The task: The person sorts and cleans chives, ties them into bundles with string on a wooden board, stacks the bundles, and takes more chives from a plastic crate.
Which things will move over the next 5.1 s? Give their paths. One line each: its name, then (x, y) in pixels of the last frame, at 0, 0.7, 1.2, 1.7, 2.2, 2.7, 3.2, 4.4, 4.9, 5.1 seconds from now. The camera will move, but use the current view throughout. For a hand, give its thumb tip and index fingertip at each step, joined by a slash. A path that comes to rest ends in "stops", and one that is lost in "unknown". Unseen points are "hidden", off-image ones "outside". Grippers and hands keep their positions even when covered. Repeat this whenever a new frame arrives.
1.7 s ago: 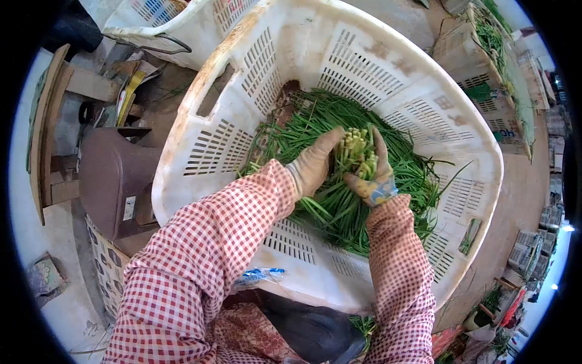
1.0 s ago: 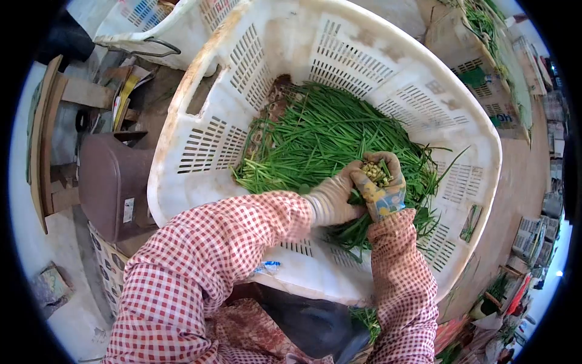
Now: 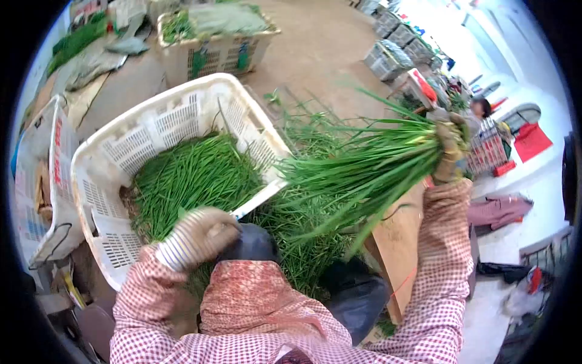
bunch of green chives: (377, 164) (371, 269) (362, 208) (473, 184) (421, 183) (338, 220) (384, 196) (269, 282) (271, 292) (277, 289)
left hand: (236, 238)/(237, 224) (358, 270)/(372, 259) (333, 226)/(358, 223) (437, 245)/(447, 209) (408, 222)/(409, 208) (339, 262)/(347, 227) (360, 256)/(366, 208) (251, 322)/(255, 295) (262, 321)/(262, 302) (265, 317)/(264, 301)
right hand: (441, 122)/(447, 115) (297, 345)/(290, 350) (384, 260)/(383, 243) (457, 221)/(453, 195) (398, 237)/(405, 192) (393, 245)/(403, 194) (376, 193)/(392, 169) (360, 261)/(336, 248) (385, 208)/(373, 211) (343, 267)/(337, 235)

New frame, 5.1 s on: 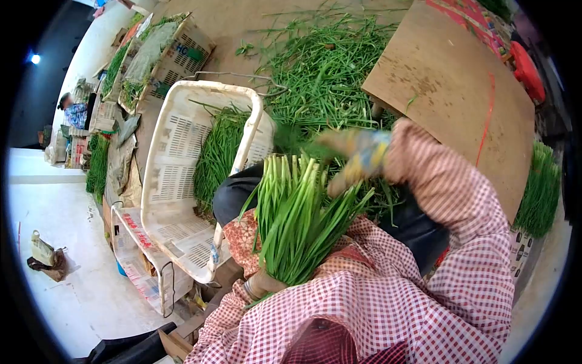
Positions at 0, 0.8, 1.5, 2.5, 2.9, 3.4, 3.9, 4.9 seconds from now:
bunch of green chives: (296, 227) (308, 221) (309, 218) (330, 237) (328, 221) (336, 225) (331, 230) (314, 232)
left hand: (280, 263)/(293, 243) (289, 246)/(305, 235) (296, 231)/(314, 226) (307, 230)/(325, 224) (309, 231)/(326, 228) (319, 233)/(333, 233) (306, 239)/(325, 239) (299, 298)/(315, 256)
right hand: (334, 176)/(319, 137) (319, 153)/(321, 147) (316, 174)/(314, 165) (329, 202)/(324, 184) (340, 140)/(341, 133) (299, 203)/(311, 174) (310, 153)/(315, 149) (344, 176)/(345, 163)

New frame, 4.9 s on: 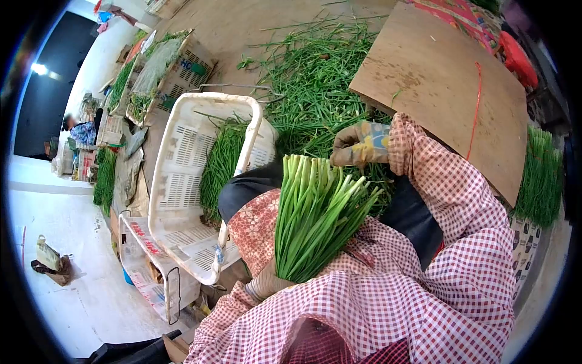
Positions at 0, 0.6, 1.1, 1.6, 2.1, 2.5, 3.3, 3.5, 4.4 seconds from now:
bunch of green chives: (311, 223) (306, 222) (301, 219) (305, 226) (297, 224) (292, 228) (285, 224) (263, 232) (347, 217)
left hand: (297, 287)/(313, 248) (295, 286)/(313, 247) (282, 283)/(301, 247) (284, 280)/(303, 243) (275, 282)/(289, 253) (274, 280)/(292, 250) (271, 285)/(284, 255) (268, 297)/(274, 262) (300, 277)/(311, 238)
right hand: (332, 162)/(337, 154) (325, 178)/(326, 180) (367, 41)/(372, 38) (300, 183)/(291, 172) (346, 85)/(344, 78) (318, 217)/(315, 201) (361, 180)/(350, 186) (328, 157)/(332, 153) (349, 137)/(314, 136)

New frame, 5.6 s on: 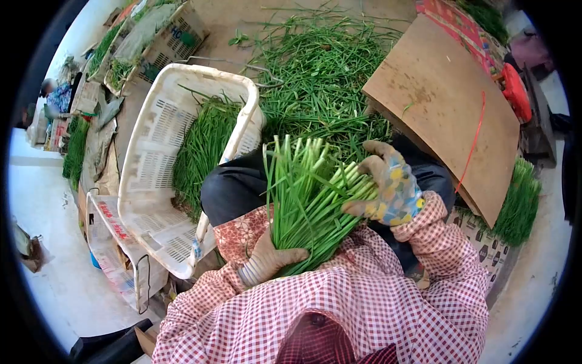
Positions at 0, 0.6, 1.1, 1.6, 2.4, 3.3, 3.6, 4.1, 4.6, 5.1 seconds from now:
bunch of green chives: (307, 207) (301, 205) (304, 208) (314, 205) (319, 208) (321, 207) (315, 206) (314, 220) (317, 211) (310, 210)
left hand: (309, 254)/(298, 217) (302, 252)/(293, 214) (298, 257)/(293, 216) (307, 253)/(301, 215) (319, 252)/(314, 209) (307, 243)/(301, 214) (296, 241)/(303, 217) (286, 232)/(302, 223) (298, 246)/(308, 222) (295, 236)/(300, 215)
right hand: (346, 214)/(363, 169) (332, 184)/(326, 177) (338, 117)/(335, 101) (335, 106)/(335, 104) (290, 150)/(286, 140) (292, 139)/(294, 138) (332, 84)/(327, 72) (323, 182)/(313, 167) (344, 137)/(342, 130) (315, 160)/(303, 136)

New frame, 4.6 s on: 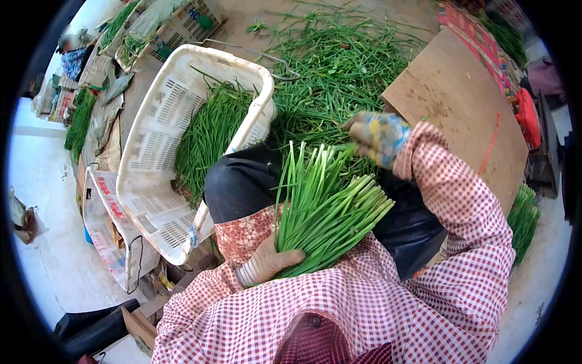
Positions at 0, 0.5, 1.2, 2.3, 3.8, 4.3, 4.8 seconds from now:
bunch of green chives: (323, 217) (316, 214) (317, 214) (312, 207) (335, 252) (338, 224) (344, 231)
left hand: (302, 251)/(312, 225) (298, 239)/(304, 217) (298, 240)/(305, 220) (299, 250)/(299, 217) (302, 254)/(291, 196) (348, 257)/(325, 175) (349, 247)/(339, 189)
right hand: (359, 143)/(358, 136) (328, 164)/(319, 138) (333, 159)/(333, 143) (332, 177)/(330, 175) (387, 151)/(355, 155) (390, 158)/(347, 158) (381, 227)/(372, 152)

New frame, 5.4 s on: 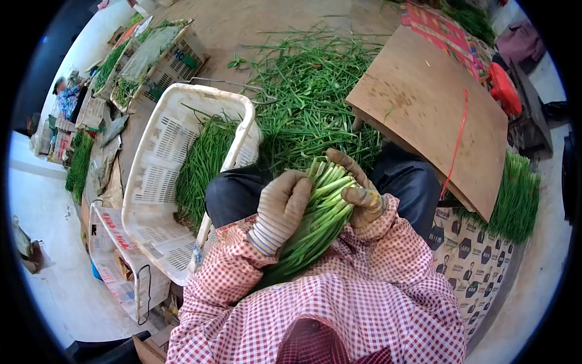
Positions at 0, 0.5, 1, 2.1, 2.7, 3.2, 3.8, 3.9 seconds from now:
bunch of green chives: (314, 223) (300, 230) (300, 230) (313, 87) (268, 125) (260, 72) (311, 110) (337, 105)
left hand: (307, 183)/(309, 185) (315, 180)/(313, 172) (317, 173)/(313, 169) (293, 224)/(293, 210) (268, 147)/(324, 133) (340, 136)/(347, 113) (353, 119)/(365, 111) (366, 112)/(380, 106)
right hand: (348, 192)/(330, 151) (335, 183)/(323, 160) (330, 178)/(321, 158) (373, 17)/(375, 14) (287, 219)/(298, 212) (324, 175)/(322, 132) (374, 142)/(369, 120) (391, 139)/(385, 119)

